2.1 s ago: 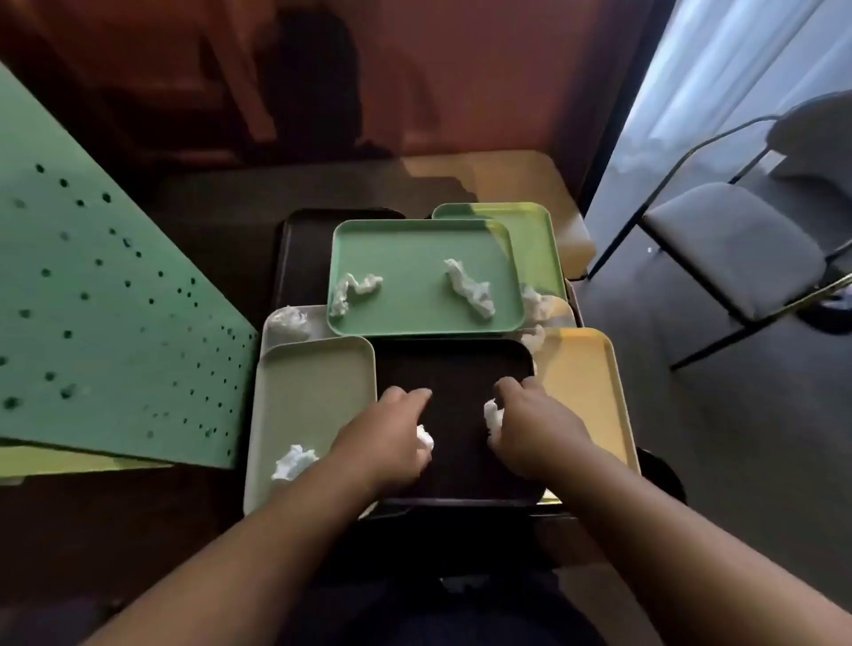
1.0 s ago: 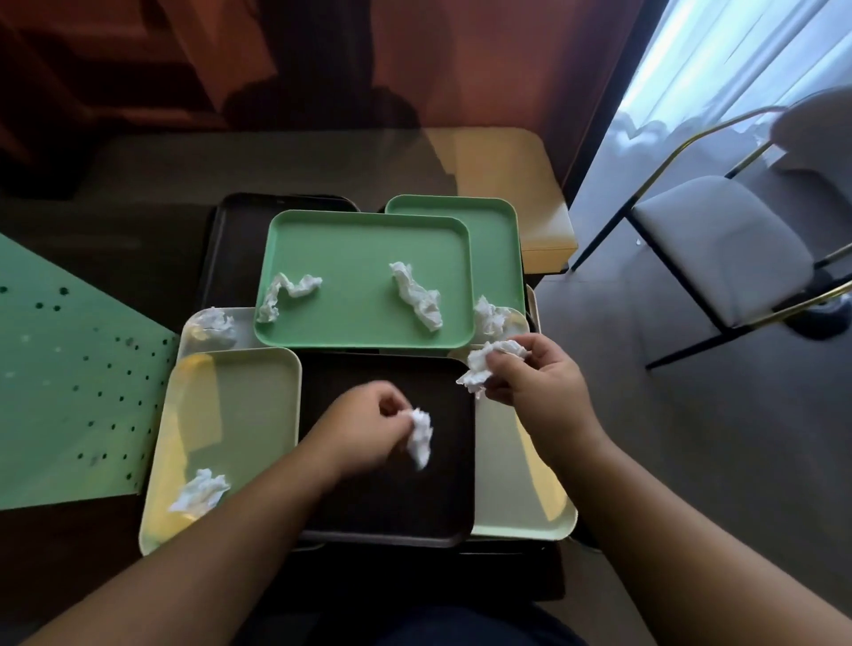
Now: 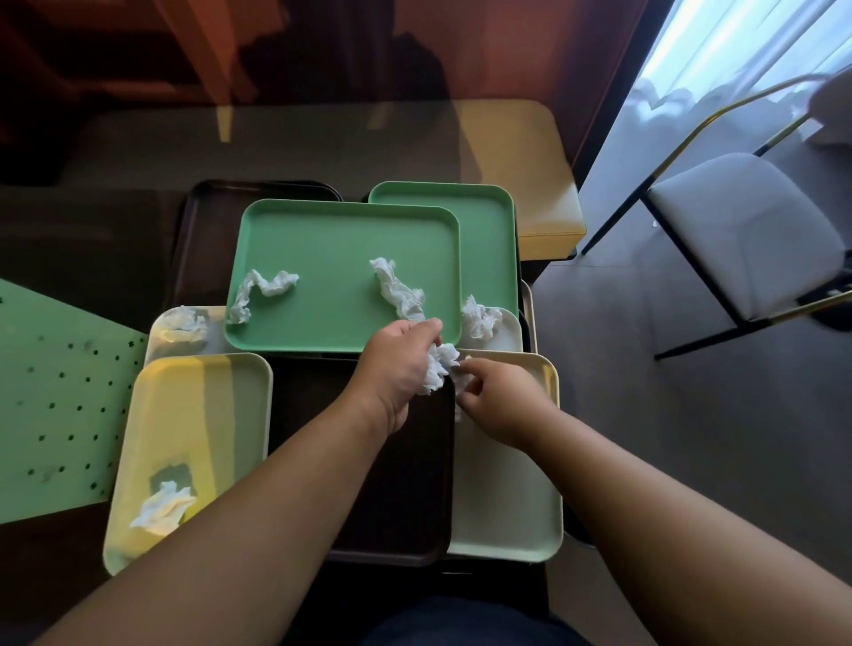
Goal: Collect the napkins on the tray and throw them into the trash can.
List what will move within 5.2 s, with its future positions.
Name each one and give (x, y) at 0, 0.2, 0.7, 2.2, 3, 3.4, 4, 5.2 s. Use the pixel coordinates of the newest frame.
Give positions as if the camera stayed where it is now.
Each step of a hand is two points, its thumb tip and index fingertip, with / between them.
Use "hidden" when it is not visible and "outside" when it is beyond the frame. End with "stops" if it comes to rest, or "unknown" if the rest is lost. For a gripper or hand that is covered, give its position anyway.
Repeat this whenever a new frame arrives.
crumpled white napkin: (433, 377) (432, 370) (435, 369) (293, 336) (117, 386) (129, 424) hidden (654, 500)
crumpled white napkin: (461, 389) (466, 385) (452, 325) hidden hidden hidden hidden hidden
long crumpled white napkin: (398, 290) (398, 290) (398, 290) (365, 307) hidden hidden hidden hidden
twisted white napkin: (258, 288) (258, 288) (258, 288) (258, 288) (235, 317) (181, 367) hidden hidden
crumpled white napkin: (182, 326) (182, 326) (182, 326) (182, 326) (182, 326) (182, 326) (143, 334) hidden
left hand: (436, 324)/(436, 342) (432, 326)/(442, 331) (432, 339)/(454, 318) (299, 319)/(298, 304) (160, 363)/(156, 350) (141, 378)/(160, 376) (163, 511)/(153, 476) (608, 419)/(631, 413)
right hand: (463, 390)/(453, 365) (481, 372)/(480, 371) (468, 323)/(449, 306) (374, 290)/(364, 286) (250, 304)/(248, 306) (187, 335)/(161, 333) (157, 333)/(166, 338) (640, 486)/(649, 432)

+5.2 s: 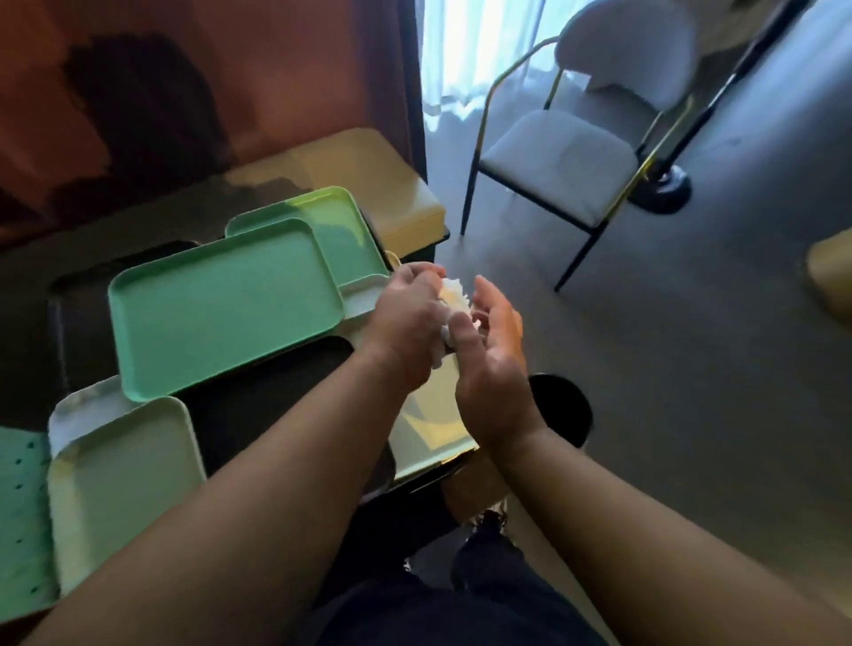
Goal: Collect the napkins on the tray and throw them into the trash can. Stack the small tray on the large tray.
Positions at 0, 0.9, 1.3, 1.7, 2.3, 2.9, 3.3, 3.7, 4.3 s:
crumpled white napkin: (454, 304) (640, 371) (625, 378) hidden hidden hidden hidden hidden hidden
small beige tray: (426, 406) (426, 406) (426, 406) (426, 406) (426, 406) (420, 384) (417, 294) (194, 415) (145, 515)
left hand: (437, 289)/(450, 277) (619, 382)/(619, 370) (618, 336)/(612, 340) (606, 320)/(614, 323) (408, 311)/(421, 286) (374, 344)/(373, 327) (300, 330)/(297, 305) (100, 434)/(57, 401) (101, 563)/(76, 533)
right hand: (458, 310)/(465, 283) (636, 361)/(627, 371) (652, 343)/(637, 367) (624, 309)/(604, 325) (441, 293)/(440, 294) (459, 356)/(456, 349) (478, 263)/(477, 247) (253, 369)/(252, 364) (200, 456)/(211, 445)

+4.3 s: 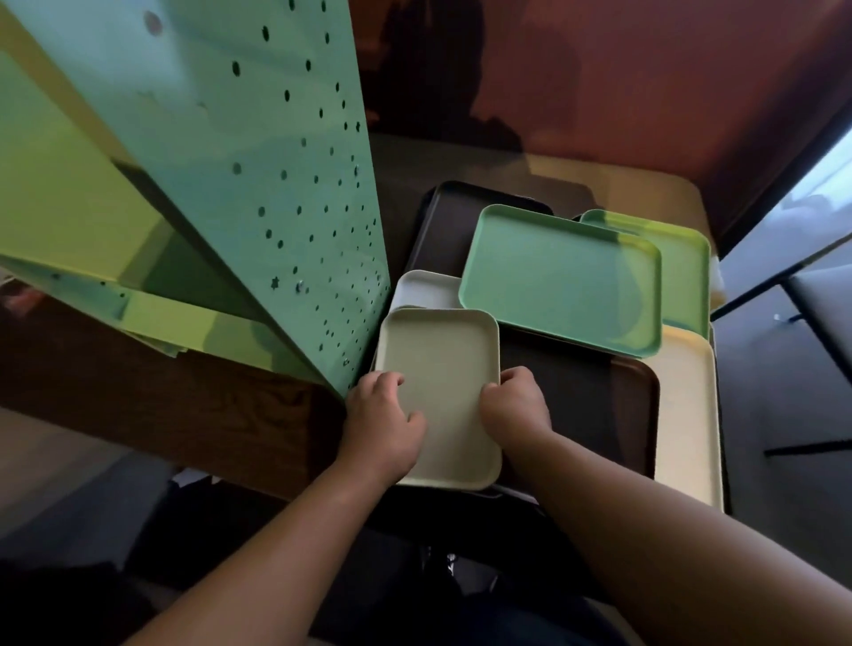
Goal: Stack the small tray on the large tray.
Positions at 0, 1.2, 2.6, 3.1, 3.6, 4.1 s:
small beige tray: (437, 396) (538, 426) (575, 365) (586, 264) (574, 267) (609, 252)
small beige tray: (434, 402) (538, 432) hidden hidden hidden hidden
large dark brown tray: (566, 413) (566, 413) (603, 363) (629, 244) (616, 246) (658, 231)
left hand: (413, 410)/(398, 374) (460, 335)/(458, 352) (480, 345)/(431, 299) (508, 258)/(476, 228) (499, 266)/(466, 239) (495, 197)/(442, 204)
right hand: (495, 384)/(497, 380) (595, 389)/(573, 401) (665, 383)/(670, 364) (667, 280)/(655, 273) (651, 278)/(655, 264) (680, 284)/(675, 291)

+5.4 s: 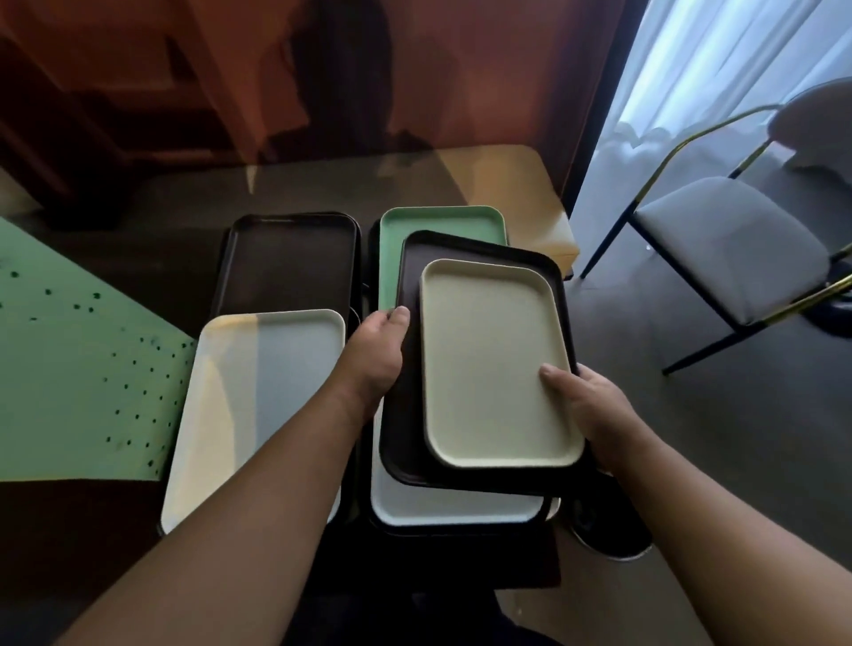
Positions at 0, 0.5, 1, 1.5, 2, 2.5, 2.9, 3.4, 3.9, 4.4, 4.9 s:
small beige tray: (498, 362) (507, 370) (506, 378) (474, 335) (413, 313) (408, 302) (411, 283) (399, 292) (338, 322) (295, 318) (330, 321)
large dark brown tray: (479, 366) (491, 376) (489, 383) (449, 343) (416, 324) (410, 314) (415, 296) (411, 303) (347, 344) (289, 342) (307, 352)
large green tray: (439, 246) (439, 246) (439, 246) (439, 246) (439, 246) (496, 272) (506, 272) (489, 214) hidden hidden hidden
large white tray: (453, 486) (408, 441) (400, 407) (354, 300) hidden hidden hidden hidden hidden hidden hidden
left hand: (404, 304)/(418, 321) (370, 409)/(364, 394) (365, 373)/(365, 371) (350, 320)/(362, 327) (365, 311)/(356, 324) (360, 302)/(357, 312) (359, 286)/(355, 288) (344, 303)/(348, 307) (289, 324)/(293, 324) (182, 297)/(219, 318) (183, 338)/(215, 350)
right hand: (542, 370)/(535, 369) (548, 375)/(543, 374) (548, 377)/(541, 381) (525, 336)/(508, 329) (493, 276)/(472, 302) (508, 318)/(519, 312) (517, 301)/(504, 309) (511, 275)/(488, 277) (424, 296)/(427, 343) (346, 350)/(351, 348) (353, 366)/(365, 351)

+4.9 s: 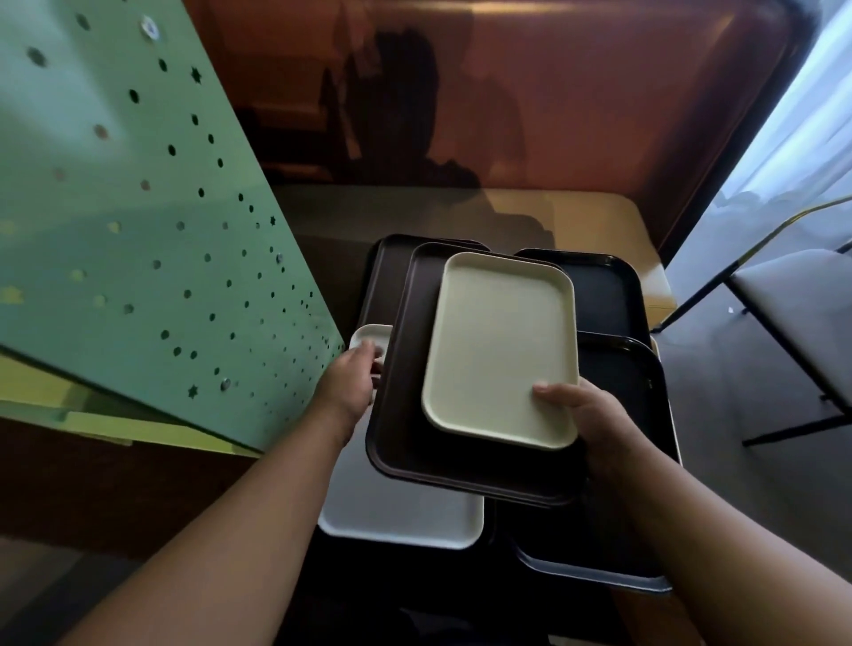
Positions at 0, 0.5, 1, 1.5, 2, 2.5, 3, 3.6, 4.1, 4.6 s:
small beige tray: (503, 348) (511, 372) (505, 375) (516, 331) (532, 329) (539, 316) (537, 325) (583, 291) (689, 277) (730, 199)
small beige tray: hidden hidden hidden hidden hidden hidden hidden hidden (676, 333) (704, 258)
large dark brown tray: (477, 373) (485, 397) (478, 399) (486, 353) (503, 362) (510, 346) (509, 352) (546, 326) (642, 317) (671, 251)
large green tray: hidden hidden hidden hidden hidden hidden hidden hidden (629, 418) (652, 341)
large white tray: hidden hidden hidden hidden hidden hidden hidden hidden (627, 429) (651, 356)
large white tray: (393, 480) (387, 438) (378, 402) (381, 334) hidden hidden hidden hidden (693, 462) outside
large dark brown tray: (399, 282) (399, 282) (399, 282) (399, 282) (399, 282) (399, 282) (412, 318) (439, 287) hidden hidden
left hand: (372, 344)/(391, 359) (340, 437)/(334, 411) (332, 375)/(332, 359) (386, 319)/(401, 318) (436, 328)/(435, 337) (376, 384)/(349, 372) (373, 364)/(354, 361) (393, 313)/(403, 320) (524, 282)/(558, 311) (497, 171)/(566, 225)
right hand: (531, 394)/(529, 380) (542, 413)/(540, 402) (531, 421)/(530, 404) (553, 381)/(545, 347) (571, 366)/(543, 360) (575, 349)/(559, 345) (573, 354)/(558, 348) (618, 329)/(596, 323) (719, 313)/(692, 316) (761, 219)/(743, 248)

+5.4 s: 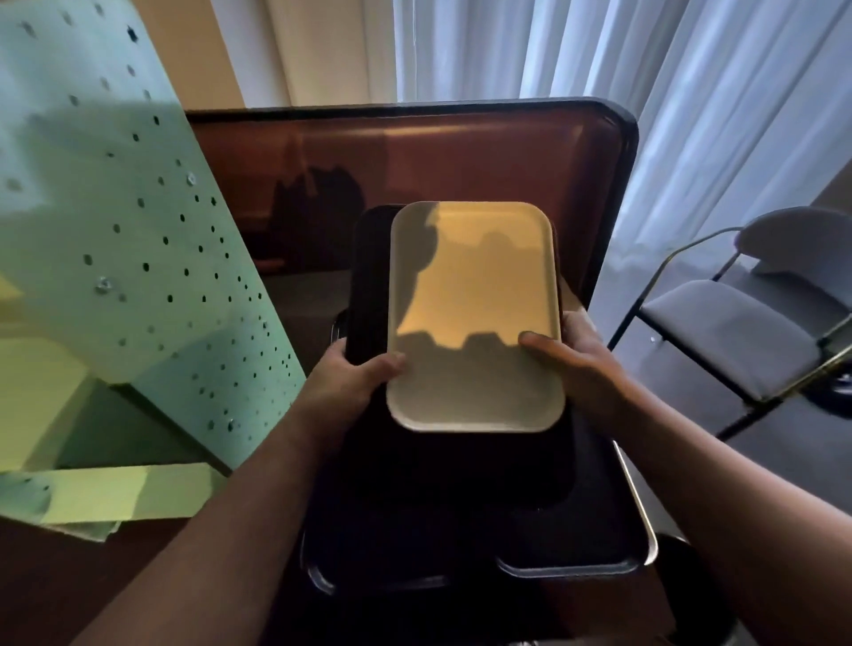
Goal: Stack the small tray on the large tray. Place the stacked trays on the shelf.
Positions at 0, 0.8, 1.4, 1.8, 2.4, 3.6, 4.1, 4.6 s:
small beige tray: (475, 316) (405, 425) (403, 449) (408, 451) (408, 454) (505, 14) outside outside
small beige tray: hidden hidden hidden hidden hidden (502, 134) outside outside
large dark brown tray: (457, 353) (388, 405) (393, 417) (395, 419) (394, 420) (459, 93) outside outside
large green tray: hidden (387, 379) (393, 392) (395, 393) (393, 388) (456, 202) (131, 69) outside
large green tray: hidden (386, 362) (392, 377) (395, 374) (392, 372) (458, 228) (149, 120) outside
large white tray: hidden (387, 370) (392, 385) (395, 384) (392, 380) (457, 216) (141, 97) outside
large white tray: hidden (386, 355) (392, 368) (395, 367) (392, 365) (459, 241) (156, 141) outside
large dark brown tray: hidden (363, 338) (364, 346) (363, 357) (360, 372) (459, 258) (207, 167) outside
left hand: (405, 359)/(390, 349) (353, 451)/(327, 417) (357, 447)/(324, 408) (362, 453)/(337, 421) (356, 447)/(312, 402) unknown
right hand: (517, 340)/(530, 320) (447, 437)/(458, 388) (441, 446)/(459, 403) (447, 445)/(457, 417) (464, 445)/(459, 394) (588, 3)/(562, 46) unknown

